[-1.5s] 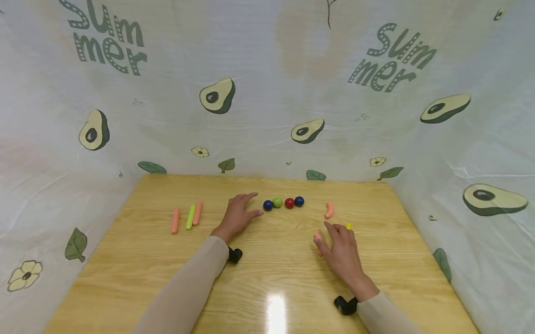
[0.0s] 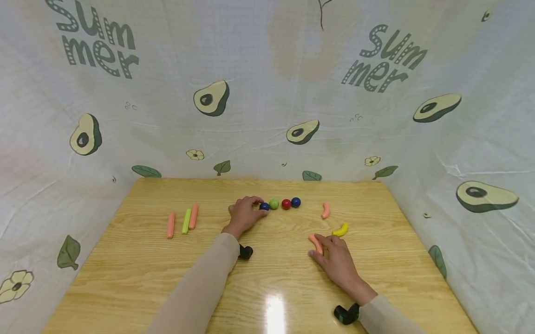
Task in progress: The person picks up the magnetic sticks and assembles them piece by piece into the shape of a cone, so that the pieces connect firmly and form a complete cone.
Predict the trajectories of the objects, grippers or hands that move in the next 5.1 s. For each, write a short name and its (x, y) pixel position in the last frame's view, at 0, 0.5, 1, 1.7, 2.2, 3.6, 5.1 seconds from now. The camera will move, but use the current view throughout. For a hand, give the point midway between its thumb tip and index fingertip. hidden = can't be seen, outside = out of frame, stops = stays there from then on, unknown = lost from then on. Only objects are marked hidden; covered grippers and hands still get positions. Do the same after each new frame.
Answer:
blue magnetic ball: (264, 207) (261, 220) (260, 231) (263, 235) (263, 235) (268, 236) (272, 251)
pink curved magnetic stick: (317, 243) (316, 244) (307, 241) (282, 234) (278, 234) (272, 253) (257, 257)
left hand: (266, 208) (263, 223) (264, 235) (266, 237) (267, 236) (267, 235) (264, 261)
right hand: (315, 247) (316, 247) (307, 244) (281, 237) (277, 237) (277, 244) (273, 255)

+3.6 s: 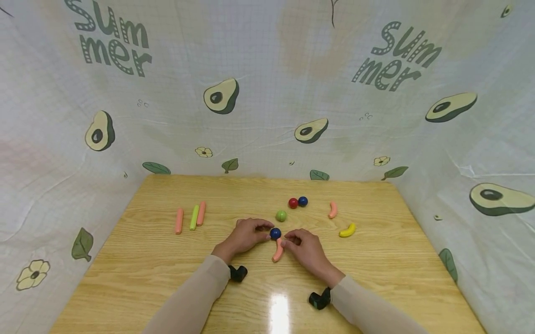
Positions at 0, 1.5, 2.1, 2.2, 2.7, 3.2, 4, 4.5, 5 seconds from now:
blue magnetic ball: (275, 234) (279, 249) stops
pink curved magnetic stick: (279, 250) (264, 254) (263, 254) (263, 254) (265, 251) stops
left hand: (274, 233) (270, 259) (270, 259) (271, 259) (281, 253) stops
right hand: (284, 242) (280, 253) (277, 256) (277, 256) (285, 251) (338, 231) (351, 230) (351, 231) (343, 230)

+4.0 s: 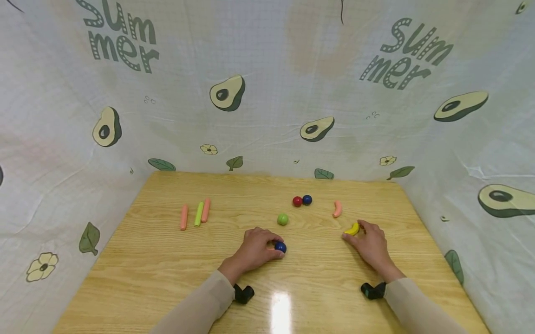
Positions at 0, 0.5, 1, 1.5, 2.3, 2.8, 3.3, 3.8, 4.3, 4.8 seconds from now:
yellow curved magnetic stick: (353, 230) (353, 230) (346, 229) (319, 238) (304, 241) (301, 241) stops
right hand: (356, 230) (355, 230) (347, 229) (319, 239) (302, 243) (299, 243) stops

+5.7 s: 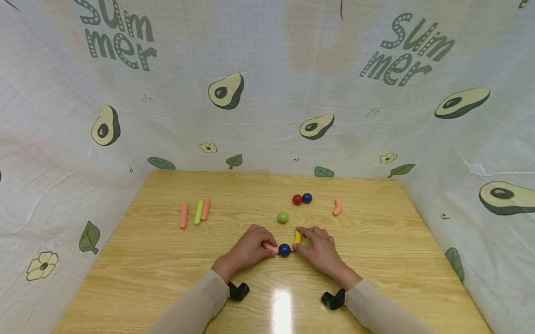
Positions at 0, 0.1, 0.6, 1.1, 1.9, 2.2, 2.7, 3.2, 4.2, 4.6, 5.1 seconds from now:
blue magnetic ball: (284, 250) (284, 251) (285, 251) (286, 253) (294, 252) (295, 252) stops
pink curved magnetic stick: (272, 248) (271, 248) (272, 250) (272, 250) (280, 252) stops
left hand: (278, 254) (278, 255) (279, 255) (279, 257) (282, 256) (283, 254) (281, 256) (281, 255) (281, 245) (279, 226) (287, 218)

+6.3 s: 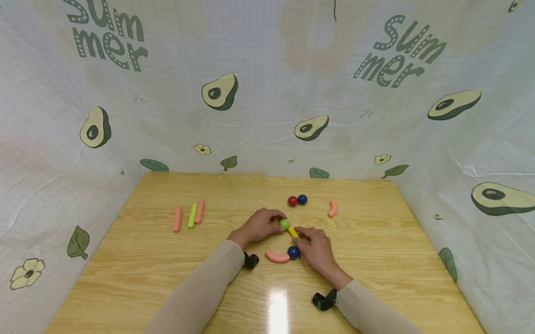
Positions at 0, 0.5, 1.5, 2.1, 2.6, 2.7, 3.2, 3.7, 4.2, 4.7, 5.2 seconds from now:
blue magnetic ball: (293, 251) (293, 253) (290, 253) (290, 253) (288, 256) (287, 256) (283, 255) (279, 257) (275, 252) (268, 248) (265, 248)
pink curved magnetic stick: (277, 258) (277, 258) (277, 258) (275, 255) (274, 254) (274, 253) (272, 250) (271, 250) (268, 247) (265, 237) (263, 228)
yellow curved magnetic stick: (294, 235) (294, 235) (293, 235) (294, 235) (297, 240) (298, 242) (295, 252) (295, 256) (290, 256) (284, 254) (281, 255)
green magnetic ball: (284, 225) (285, 225) (285, 225) (285, 225) (292, 227) (294, 228) (299, 234) (300, 238) (300, 240) (296, 242) (294, 243)
left hand: (287, 227) (289, 227) (284, 225) (281, 259) (278, 259) (277, 258) (273, 252) (282, 260) (277, 256) (275, 252) (271, 252)

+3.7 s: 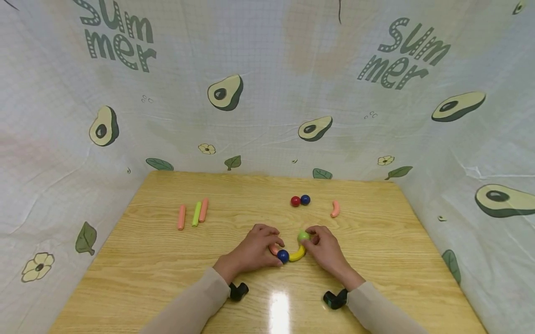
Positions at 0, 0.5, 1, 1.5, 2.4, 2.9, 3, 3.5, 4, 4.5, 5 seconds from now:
blue magnetic ball: (283, 256) (278, 252) (271, 247) (269, 247) hidden hidden hidden (262, 242) stops
pink curved magnetic stick: (274, 249) (271, 246) (269, 236) (266, 227) stops
yellow curved magnetic stick: (298, 255) (293, 255) (287, 253) (285, 254) (280, 252) stops
green magnetic ball: (303, 238) (303, 239) (299, 241) (297, 242) (293, 244) stops
left hand: (285, 259) (280, 255) (278, 251) (275, 251) (283, 256) (281, 254) (281, 255) (275, 250) (269, 247) stops
right hand: (307, 239) (305, 240) (300, 244) (298, 244) (294, 248) stops

